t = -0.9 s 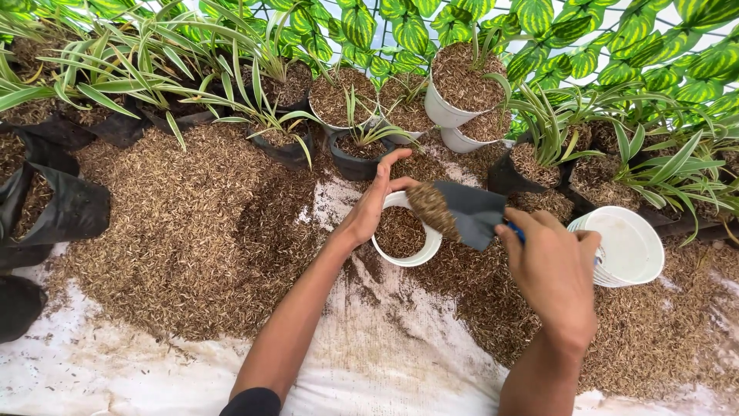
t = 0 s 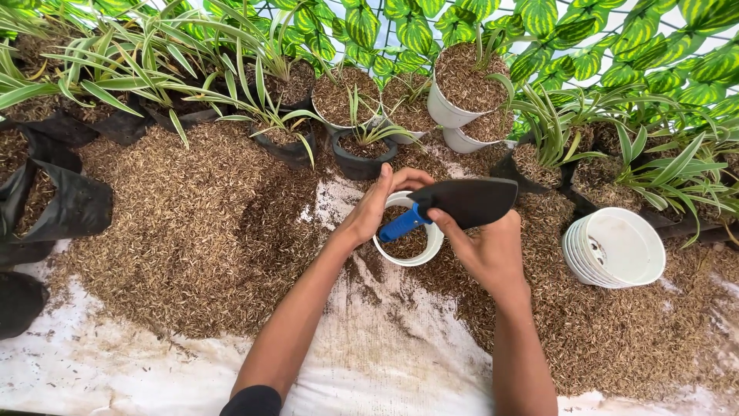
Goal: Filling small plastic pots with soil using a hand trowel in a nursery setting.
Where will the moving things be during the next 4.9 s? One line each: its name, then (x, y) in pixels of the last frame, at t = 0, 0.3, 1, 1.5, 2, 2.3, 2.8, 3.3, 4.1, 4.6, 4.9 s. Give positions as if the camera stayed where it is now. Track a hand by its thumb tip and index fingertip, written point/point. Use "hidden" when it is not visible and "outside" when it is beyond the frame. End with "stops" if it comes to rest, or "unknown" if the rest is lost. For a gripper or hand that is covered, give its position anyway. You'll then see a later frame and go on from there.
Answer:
hand trowel with blue handle: (448, 206) (464, 206) (471, 210) (445, 215) (462, 214) (451, 211) (434, 223) (457, 217) (461, 217) (441, 233) (451, 227)
right hand: (439, 210)/(438, 194) (460, 213)/(460, 205) (457, 208)/(460, 206) (431, 213)/(433, 213) (456, 215)/(460, 219) (443, 212)/(447, 212) (428, 223)/(428, 221) (457, 215)/(458, 217) (459, 220)/(460, 220) (441, 235)/(437, 230) (450, 230)/(443, 221)

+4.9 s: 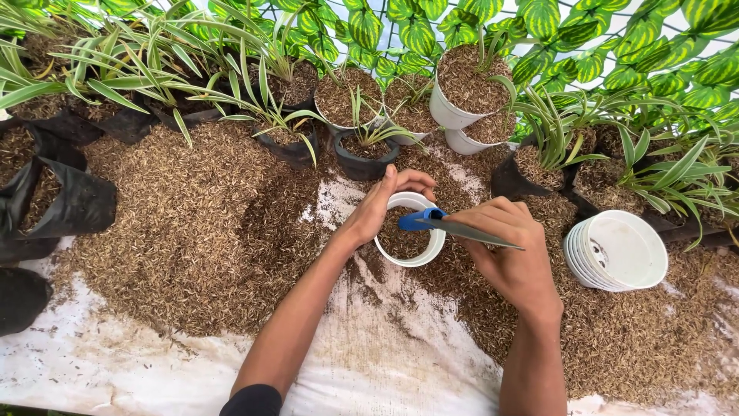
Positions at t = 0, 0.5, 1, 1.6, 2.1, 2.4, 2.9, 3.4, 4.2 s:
hand trowel with blue handle: (453, 228) (439, 232) (443, 230) (455, 217) (438, 227) (455, 218) (440, 226) (507, 189) (515, 210)
right hand: (452, 231)/(445, 222) (439, 234)/(432, 228) (444, 232)/(435, 223) (453, 218)/(453, 219) (439, 228)/(436, 225) (450, 218)/(448, 218) (424, 236)/(424, 226) (521, 215)/(543, 198) (531, 236)/(543, 210)

